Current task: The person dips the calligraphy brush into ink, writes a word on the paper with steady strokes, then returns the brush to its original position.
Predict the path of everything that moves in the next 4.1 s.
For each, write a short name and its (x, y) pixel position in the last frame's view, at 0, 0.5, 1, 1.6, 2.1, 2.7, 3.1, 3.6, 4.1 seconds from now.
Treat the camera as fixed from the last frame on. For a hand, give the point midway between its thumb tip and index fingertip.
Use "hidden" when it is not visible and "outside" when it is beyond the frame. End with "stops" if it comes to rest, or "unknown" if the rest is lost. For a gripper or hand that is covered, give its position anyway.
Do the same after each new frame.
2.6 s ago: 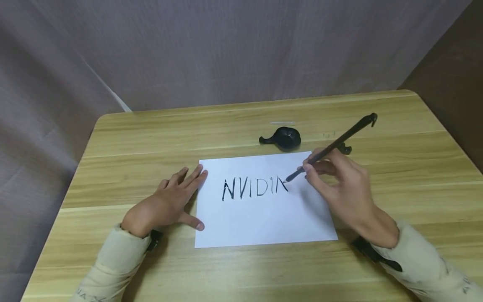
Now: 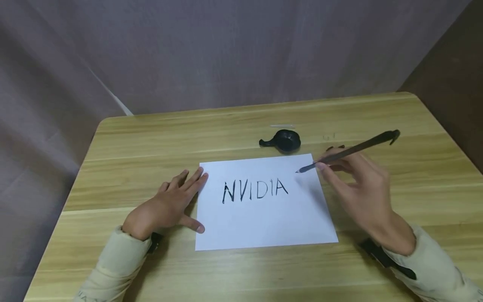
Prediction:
dark wooden calligraphy brush: (345, 154) (351, 168) (338, 178) (334, 184) (339, 181) (339, 178) (335, 177) (335, 176) (334, 173)
right hand: (328, 159) (332, 161) (334, 169) (346, 177) (351, 178) (353, 178) (349, 177) (347, 176) (346, 174)

